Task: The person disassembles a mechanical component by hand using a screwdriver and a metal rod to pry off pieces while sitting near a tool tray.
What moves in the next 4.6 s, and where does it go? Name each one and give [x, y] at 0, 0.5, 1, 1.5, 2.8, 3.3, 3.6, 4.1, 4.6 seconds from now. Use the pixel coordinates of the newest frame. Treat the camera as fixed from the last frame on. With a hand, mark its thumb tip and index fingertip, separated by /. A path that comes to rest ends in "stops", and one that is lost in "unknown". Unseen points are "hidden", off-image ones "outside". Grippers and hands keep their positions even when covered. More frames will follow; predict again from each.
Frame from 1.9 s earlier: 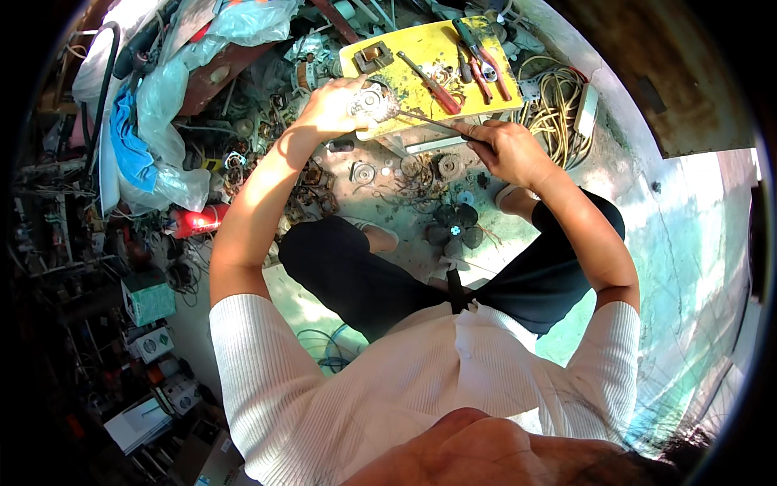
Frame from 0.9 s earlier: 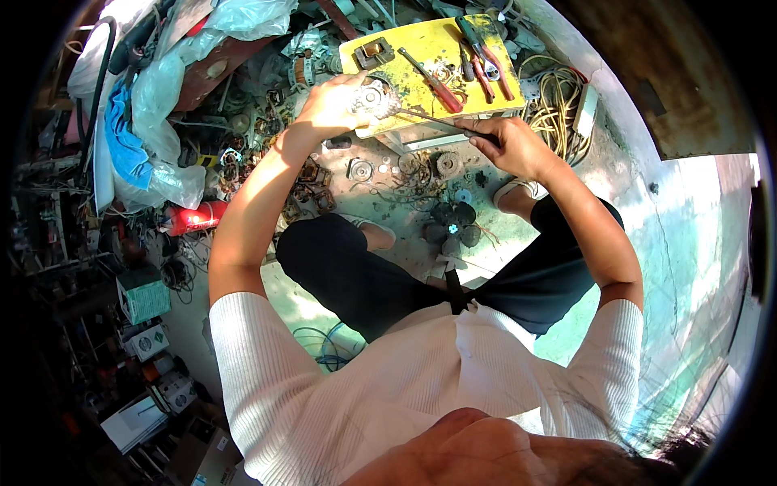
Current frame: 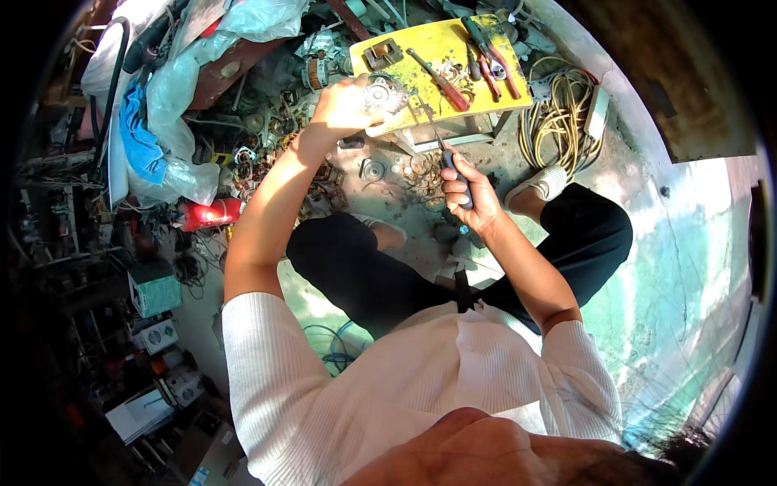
long black-handled screwdriver: [444, 149] [443, 145] [441, 139] [443, 142] [452, 138] [458, 127] [447, 144] [453, 137] [449, 136]
right hand: [459, 155]/[446, 142] [450, 162]/[444, 145] [446, 154]/[440, 137] [455, 162]/[449, 139] [467, 158]/[456, 136] [481, 146]/[461, 125] [456, 166]/[449, 144] [467, 159]/[455, 134] [468, 161]/[452, 137]

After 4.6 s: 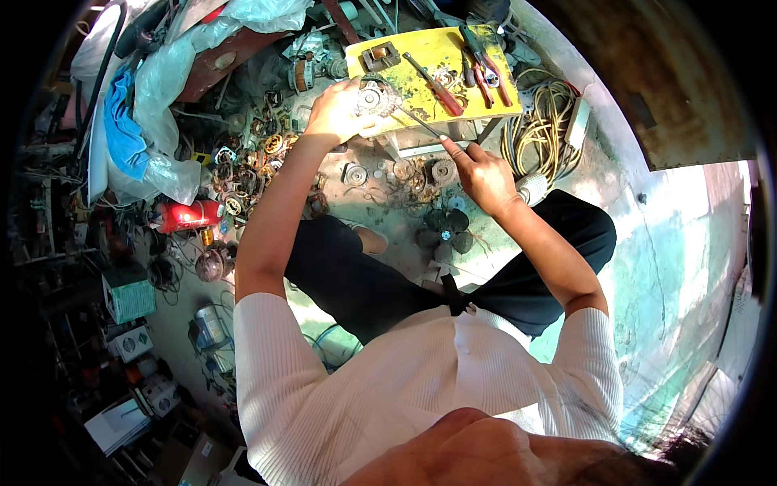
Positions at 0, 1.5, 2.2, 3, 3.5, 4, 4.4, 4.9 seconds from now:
long black-handled screwdriver: [442, 139] [436, 140] [436, 141] [447, 129] [450, 128] [447, 149] [443, 150] [441, 165]
right hand: [459, 163]/[445, 139] [449, 167]/[440, 141] [446, 168]/[439, 142] [450, 144]/[444, 127] [457, 140]/[449, 125] [460, 162]/[450, 143] [452, 163]/[445, 142] [447, 188]/[450, 161]

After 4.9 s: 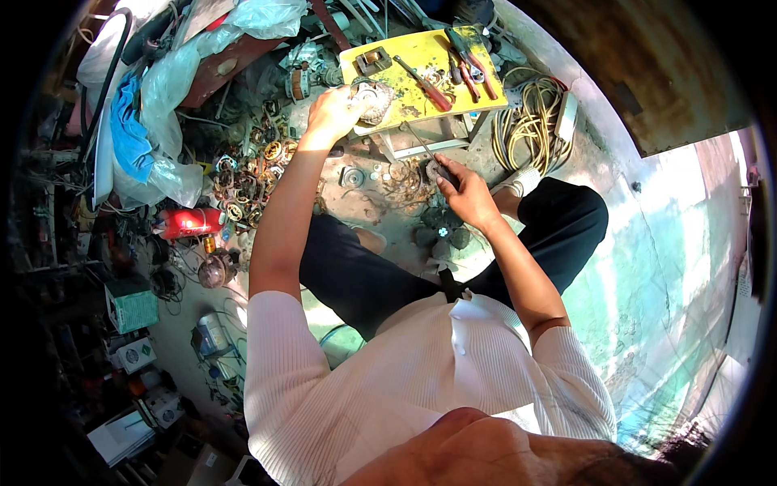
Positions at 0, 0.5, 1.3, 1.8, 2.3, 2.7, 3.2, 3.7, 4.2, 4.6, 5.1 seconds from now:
long black-handled screwdriver: [432, 158] [430, 163] [434, 155] [428, 161] [429, 160] [425, 175] [427, 159] [438, 159] [427, 149] stops
left hand: [374, 108]/[354, 92] [368, 129]/[346, 85] [367, 127]/[359, 85] [369, 127]/[359, 87] stops
right hand: [439, 179]/[440, 154] [441, 181]/[440, 160] [447, 173]/[437, 152] [442, 166]/[426, 161] [435, 176]/[429, 161] [434, 182]/[430, 164] [433, 174]/[428, 157] [446, 171]/[435, 153] [439, 170]/[431, 148] [440, 160]/[430, 141] [435, 166]/[428, 148]

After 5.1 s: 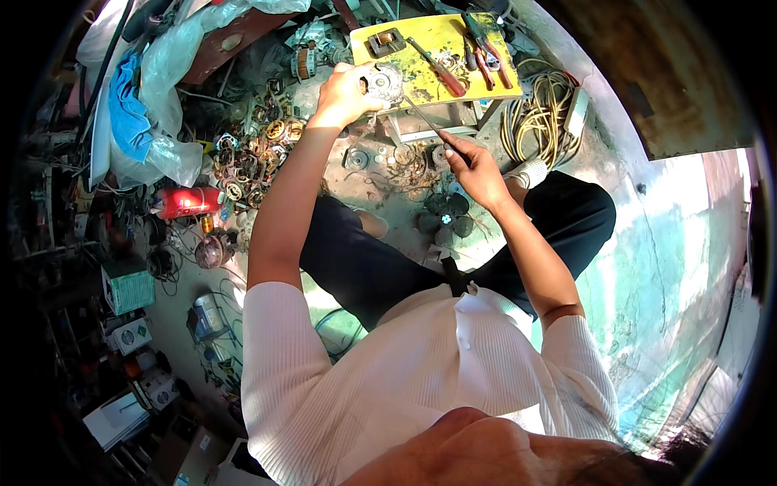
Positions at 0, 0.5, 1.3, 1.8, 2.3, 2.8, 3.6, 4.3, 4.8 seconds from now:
long black-handled screwdriver: [439, 132] [441, 134] [437, 139] [441, 131] [443, 147] [443, 151] [436, 149] [445, 143] [446, 145]
right hand: [445, 152]/[438, 133] [453, 156]/[444, 132] [446, 146]/[435, 133] [448, 153]/[444, 133] [449, 161]/[445, 144] [448, 165]/[445, 147] [441, 163]/[432, 150] [451, 163]/[446, 144] [454, 160]/[446, 145]

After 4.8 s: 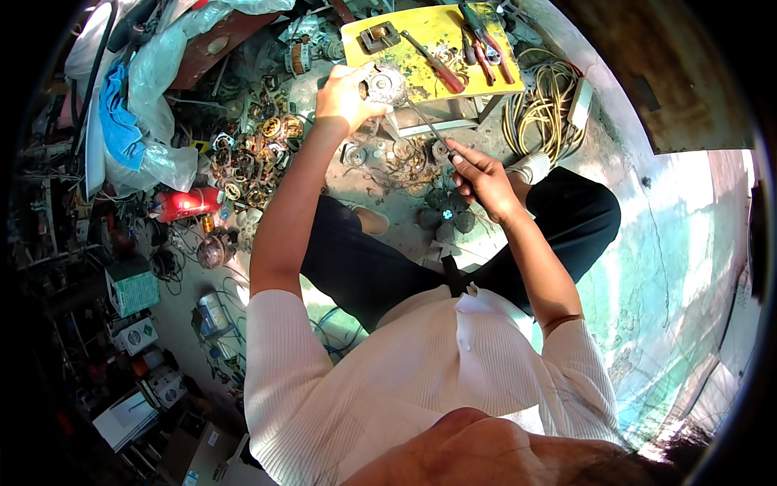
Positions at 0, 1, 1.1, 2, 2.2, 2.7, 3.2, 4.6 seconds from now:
long black-handled screwdriver: [446, 143] [443, 139] [457, 143] [438, 144] [434, 149] [446, 121] [450, 142] [457, 136]
right hand: [454, 159]/[446, 143] [460, 164]/[451, 142] [465, 165]/[458, 144] [445, 162]/[438, 143] [438, 166]/[436, 145] [447, 140]/[448, 118] [458, 166]/[455, 144] [471, 160]/[462, 136]

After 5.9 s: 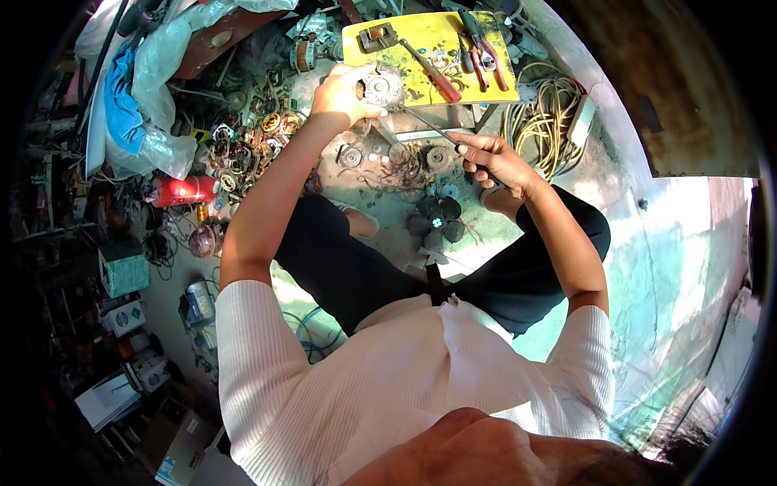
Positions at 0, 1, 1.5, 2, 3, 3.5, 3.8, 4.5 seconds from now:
long black-handled screwdriver: [453, 140] [450, 141] [457, 64] stops
ratchet wrench with green and black handle: [477, 39] [477, 39] [477, 39] [490, 42] [491, 137] [435, 139] [438, 127] [433, 122]
left hand: [379, 114]/[371, 66] [386, 112]/[367, 59] [380, 101]/[350, 67] [329, 102]/[318, 71] [362, 90]/[343, 65] [393, 114]/[378, 63] [398, 110]/[376, 65] [400, 111]/[376, 66]
right hand: [461, 148]/[449, 137] [450, 165]/[454, 134] [454, 82]/[466, 61] [480, 31]/[504, 24] [509, 148]/[497, 138] [439, 129]/[449, 106] [434, 119]/[443, 100] [427, 113]/[438, 85]

